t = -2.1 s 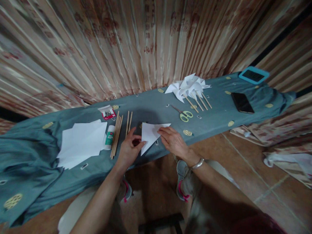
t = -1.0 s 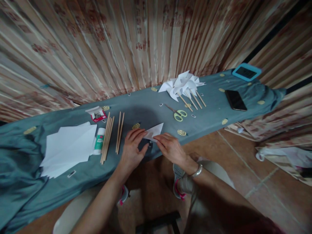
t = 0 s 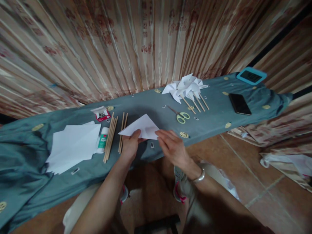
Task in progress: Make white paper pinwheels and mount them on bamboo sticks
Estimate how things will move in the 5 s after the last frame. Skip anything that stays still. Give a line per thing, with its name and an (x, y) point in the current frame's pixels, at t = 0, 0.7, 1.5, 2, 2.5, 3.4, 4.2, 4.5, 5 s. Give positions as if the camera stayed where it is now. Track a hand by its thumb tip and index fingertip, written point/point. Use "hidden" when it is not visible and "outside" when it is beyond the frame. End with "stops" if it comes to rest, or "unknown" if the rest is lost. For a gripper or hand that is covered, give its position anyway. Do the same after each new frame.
creased white paper square: (143, 128) (156, 136) (152, 131) (150, 132) stops
left hand: (141, 130)/(139, 127) (146, 137)/(148, 129) (147, 147)/(153, 141) (147, 148)/(151, 141) (147, 148)/(150, 141) (146, 142)/(149, 133) (146, 139)/(148, 131) stops
right hand: (159, 138)/(152, 133) (167, 145)/(157, 144) (155, 132)/(154, 127) (152, 130)/(152, 125) (151, 129)/(151, 124) (151, 128)/(151, 123) (151, 128)/(152, 123) (151, 128)/(151, 123) (155, 133)/(150, 130)

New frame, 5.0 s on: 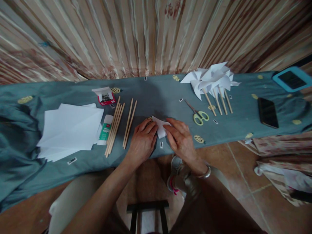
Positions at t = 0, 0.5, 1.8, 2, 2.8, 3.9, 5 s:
right hand: (168, 132)/(162, 127) (167, 142)/(159, 138) (168, 149)/(159, 139) (171, 147)/(163, 138) (180, 144)/(174, 134) (163, 139)/(154, 130) (177, 129)/(177, 124)

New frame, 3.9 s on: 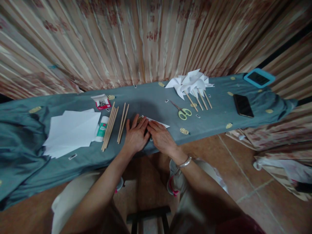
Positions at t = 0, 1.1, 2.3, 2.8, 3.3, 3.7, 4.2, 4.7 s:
creased white paper square: (154, 122) (153, 126) (148, 134) (146, 143) (136, 129) (132, 120) (120, 112) (127, 113)
left hand: (149, 131)/(150, 121) (147, 129)/(149, 121) (144, 135)/(139, 118) (142, 137)/(139, 119) (132, 124)/(124, 110) (128, 119)/(121, 108) (126, 121)/(127, 122) (132, 122)/(131, 124)
right hand: (153, 134)/(145, 127) (165, 125)/(165, 121) (150, 136)/(150, 124) (144, 137)/(142, 132) (138, 135)/(142, 123) (142, 123)/(144, 120) (125, 118)/(129, 118) (154, 109)/(151, 112)

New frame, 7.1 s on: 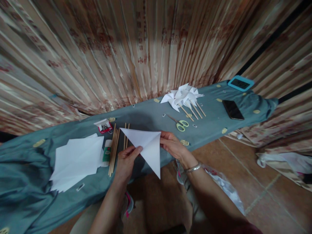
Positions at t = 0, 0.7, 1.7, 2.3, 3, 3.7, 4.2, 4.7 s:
creased white paper square: (148, 144) (138, 142) (139, 139) (120, 131) (113, 129) (121, 129) (122, 129) (123, 130)
green-handled scissors: (179, 124) (179, 124) (178, 123) (159, 134) (146, 158) stops
left hand: (142, 147)/(142, 148) (153, 148)/(150, 142) (128, 140)/(126, 133) (107, 135)/(107, 127) (99, 135)/(99, 129) (107, 134)/(105, 128) (108, 134)/(107, 127) (110, 134)/(109, 128)
right hand: (153, 141)/(150, 139) (145, 145)/(142, 143) (183, 127)/(182, 120) (161, 139)/(158, 133) (142, 166)/(140, 161) (143, 164)/(140, 160) stops

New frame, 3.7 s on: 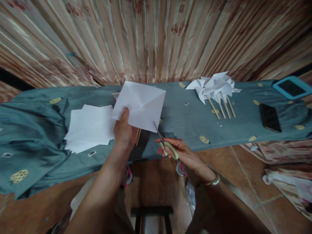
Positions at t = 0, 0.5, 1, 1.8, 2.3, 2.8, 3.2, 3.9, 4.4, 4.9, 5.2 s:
creased white paper square: (141, 105) (142, 105) (144, 106) (144, 107) (144, 107) (144, 107) (147, 108) (149, 110) (152, 111) (153, 111) (154, 112)
left hand: (126, 106)/(124, 99) (127, 106)/(126, 98) (129, 107)/(129, 101) (130, 107)/(128, 100) (129, 108)/(128, 100) (133, 108)/(131, 103) (136, 110)/(134, 103) (137, 111)/(138, 107) (141, 112)/(139, 107) stops
right hand: (161, 149)/(155, 144) (162, 151)/(155, 145) (162, 149)/(155, 144) (162, 152)/(156, 144) (161, 154)/(156, 145) (161, 154)/(157, 145) (162, 153)/(157, 143) (163, 152)/(158, 143) (163, 150)/(160, 148) (164, 150)/(164, 150) (165, 150)/(166, 150)

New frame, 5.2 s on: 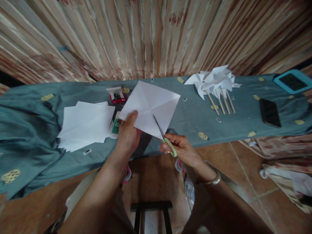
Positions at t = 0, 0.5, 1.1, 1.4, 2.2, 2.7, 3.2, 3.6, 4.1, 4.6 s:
creased white paper square: (150, 109) (151, 110) (151, 109) (151, 109) (151, 113) (166, 131) (162, 111) (146, 100) (138, 93) (142, 95)
green-handled scissors: (164, 138) (164, 137) (164, 137) (165, 137) (199, 118) (193, 119) (192, 115) (181, 122) (172, 135) (173, 137)
left hand: (138, 111)/(137, 104) (139, 111)/(137, 106) (140, 112)/(139, 106) (139, 112)/(139, 108) (138, 113)/(138, 109) (155, 120)/(155, 121) (154, 112)/(154, 105) (130, 102)/(135, 98) (127, 99)/(127, 93) (132, 102)/(130, 91)
right hand: (162, 147)/(163, 147) (162, 146)/(161, 145) (162, 145)/(160, 144) (162, 145)/(159, 144) (197, 122)/(188, 118) (185, 128)/(185, 121) (180, 118)/(182, 113) (176, 122)/(171, 123) (174, 144)/(162, 140) (175, 145)/(163, 140)

